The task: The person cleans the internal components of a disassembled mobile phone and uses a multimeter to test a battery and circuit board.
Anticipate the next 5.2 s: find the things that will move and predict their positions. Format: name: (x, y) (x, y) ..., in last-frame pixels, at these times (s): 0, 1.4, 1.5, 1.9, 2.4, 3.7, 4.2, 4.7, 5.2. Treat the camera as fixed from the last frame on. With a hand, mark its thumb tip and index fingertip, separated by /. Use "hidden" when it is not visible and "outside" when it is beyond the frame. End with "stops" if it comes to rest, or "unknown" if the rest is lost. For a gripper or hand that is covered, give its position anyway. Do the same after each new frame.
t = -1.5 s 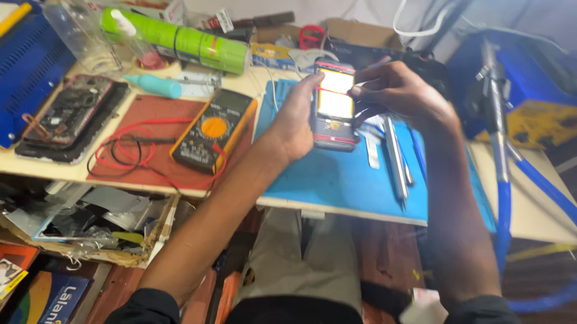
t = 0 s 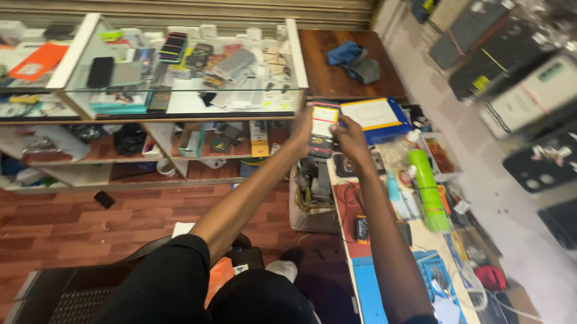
rubber-banded phone with white label: (324, 129) (162, 1) (165, 2) outside outside outside hidden hidden hidden
orange and black multimeter with leads: (374, 231) (374, 231) (374, 231) (374, 231) (374, 231) (374, 231) (374, 231) (360, 219) (370, 230)
left hand: (311, 105)/(323, 112) outside/(161, 2) (165, 4)/(157, 6) outside outside (225, 26)/(231, 24) (285, 120)/(281, 127) (339, 169)/(357, 156) (363, 167)/(377, 168)
right hand: (332, 127)/(330, 118) (169, 6)/outside (170, 6)/outside outside outside (232, 41)/(238, 45) (271, 116)/(269, 120) (334, 168)/(341, 178) (359, 165)/(360, 169)

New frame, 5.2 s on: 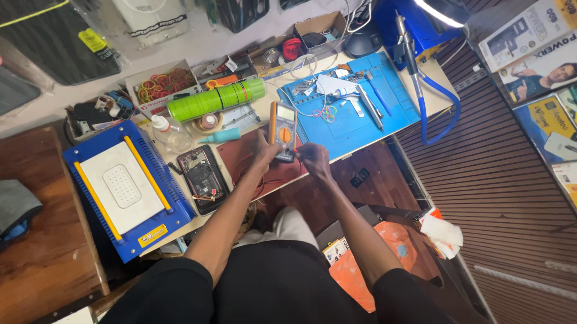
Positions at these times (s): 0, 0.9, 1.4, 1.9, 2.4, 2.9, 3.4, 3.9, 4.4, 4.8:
orange and black multimeter with leads: (283, 131) (292, 120) (320, 135) (319, 155) (321, 135) (304, 129) (289, 115) (315, 144) (300, 119) (326, 155)
left hand: (283, 148)/(268, 134) (286, 131)/(280, 128) (304, 123)/(312, 124) (309, 135)/(289, 144) (309, 126)/(295, 123) (268, 128)/(263, 128) (251, 128)/(255, 122) (280, 120)/(270, 135) (257, 127)/(262, 120) (317, 124)/(303, 131)
right hand: (297, 152)/(298, 150) (312, 141)/(306, 139) (312, 149)/(308, 152) (315, 119)/(311, 132) (315, 117)/(308, 131) (323, 147)/(327, 159) (315, 151)/(320, 164) (310, 110)/(319, 119) (313, 145)/(324, 150) (311, 129)/(304, 129)

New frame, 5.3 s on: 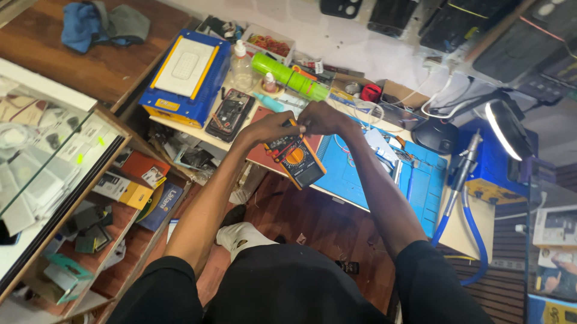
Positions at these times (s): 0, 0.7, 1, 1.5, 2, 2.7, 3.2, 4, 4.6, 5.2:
orange and black multimeter with leads: (295, 157) (55, 162) outside outside outside hidden hidden hidden hidden hidden
red rubber mat: (266, 148) (266, 148) (266, 148) (266, 148) (266, 148) (269, 150) (278, 155) (287, 150) stops
small teal bottle: (270, 103) (270, 103) (270, 103) (270, 103) (270, 103) (270, 103) (270, 103) (296, 104) (353, 100) (358, 101)
left hand: (302, 130)/(292, 131) (19, 169)/(34, 165) outside outside (45, 80)/(42, 89) (247, 131)/(243, 126) (255, 127)/(254, 120) (292, 110)/(292, 111) (340, 111)/(340, 105) (343, 106)/(354, 87)
right hand: (304, 133)/(300, 129) (74, 135)/(94, 106) outside outside (60, 117)/(65, 110) (294, 150)/(307, 141) (295, 152)/(313, 147) (297, 124)/(301, 108) (343, 114)/(352, 107) (342, 119)/(359, 96)

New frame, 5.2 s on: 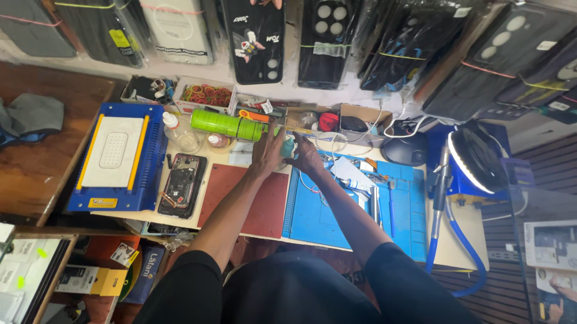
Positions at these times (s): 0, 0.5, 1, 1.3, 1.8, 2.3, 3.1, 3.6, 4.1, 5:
green spray can: (233, 126) (233, 126) (228, 123) (218, 117) (194, 111) (180, 101) (156, 84) (192, 98) stops
thin silver-grey sheet: (351, 174) (351, 174) (351, 174) (351, 174) (351, 174) (351, 174) (351, 174) (351, 174) (369, 170) (368, 172)
left hand: (278, 151)/(283, 127) (268, 147)/(280, 125) (266, 140)/(278, 119) (256, 124)/(260, 104) (213, 94)/(211, 80) (182, 92)/(178, 82) (160, 99)/(162, 94) (318, 169)/(316, 163) (357, 163)/(362, 158) (370, 169)/(363, 155)
right hand: (285, 161)/(295, 131) (295, 165)/(307, 128) (303, 162)/(313, 127) (297, 142)/(304, 133) (216, 119)/(219, 93) (195, 109)/(191, 81) (211, 145)/(205, 136) (320, 174)/(325, 162) (383, 179)/(388, 169) (381, 179)/(382, 172)

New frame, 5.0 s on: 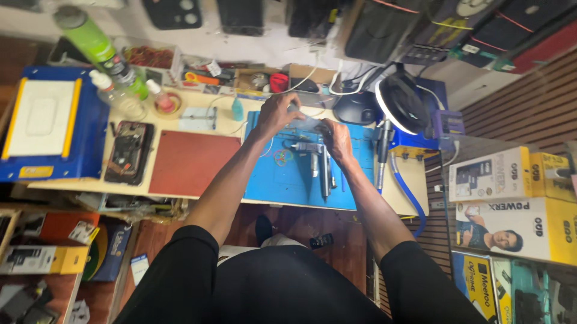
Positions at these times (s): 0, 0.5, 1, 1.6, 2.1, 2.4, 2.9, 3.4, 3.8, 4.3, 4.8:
thin silver-grey sheet: (308, 123) (204, 158) (136, 237) hidden hidden hidden hidden hidden hidden hidden hidden
blue cleaning brush: (343, 180) (343, 180) (343, 180) (343, 180) (343, 180) (343, 180) (343, 180) (343, 180) (365, 142) (371, 134) (360, 139)
silver pen-shaped rotary tool: (325, 173) (325, 173) (325, 173) (325, 173) (325, 173) (325, 173) (325, 173) (325, 173) (325, 173) (353, 150) (346, 148)
left hand: (303, 118)/(296, 103) (202, 191)/(215, 186) (88, 261)/(92, 262) (143, 238)/(145, 239) (203, 228)/(207, 233) (211, 211)/(215, 204) (227, 213)/(225, 218) (299, 172)/(295, 174) (351, 148)/(342, 144) (357, 146)/(348, 148) (355, 147)/(350, 148)
right hand: (319, 129)/(320, 122) (226, 168)/(221, 157) (141, 237)/(150, 228) (159, 234)/(165, 229) (228, 222)/(229, 217) (229, 218)/(230, 215) (241, 225)/(243, 223) (307, 177)/(308, 176) (364, 151)/(371, 145) (369, 141)/(374, 143) (360, 152)/(368, 153)

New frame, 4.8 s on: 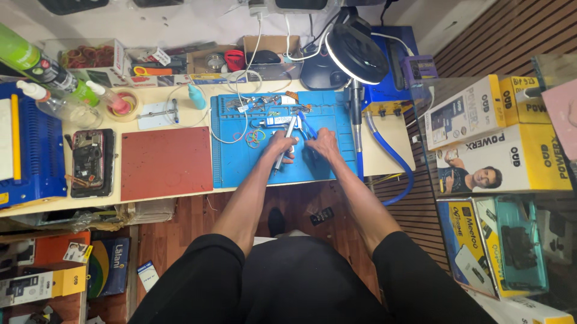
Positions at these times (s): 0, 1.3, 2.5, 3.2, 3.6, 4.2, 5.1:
blue cleaning brush: (307, 127) (294, 130) (203, 160) (188, 135) (101, 68) (117, 65) (98, 48)
silver pen-shaped rotary tool: (285, 144) (280, 149) (201, 165) (185, 140) (115, 76) (125, 68) (103, 52)
blue and white glue tube: (278, 121) (278, 121) (263, 128) (199, 118) (131, 65) (123, 61) (101, 43)
left hand: (297, 140)/(293, 142) (287, 141)/(291, 139) (215, 150)/(214, 154) (180, 112)/(189, 110) (108, 54)/(121, 54) (126, 61)/(130, 59) (120, 58)/(119, 63)
right hand: (307, 142)/(316, 141) (294, 144)/(296, 143) (265, 138)/(263, 124) (182, 139)/(188, 133) (120, 88)/(109, 61) (135, 74)/(138, 59) (126, 38)/(116, 32)

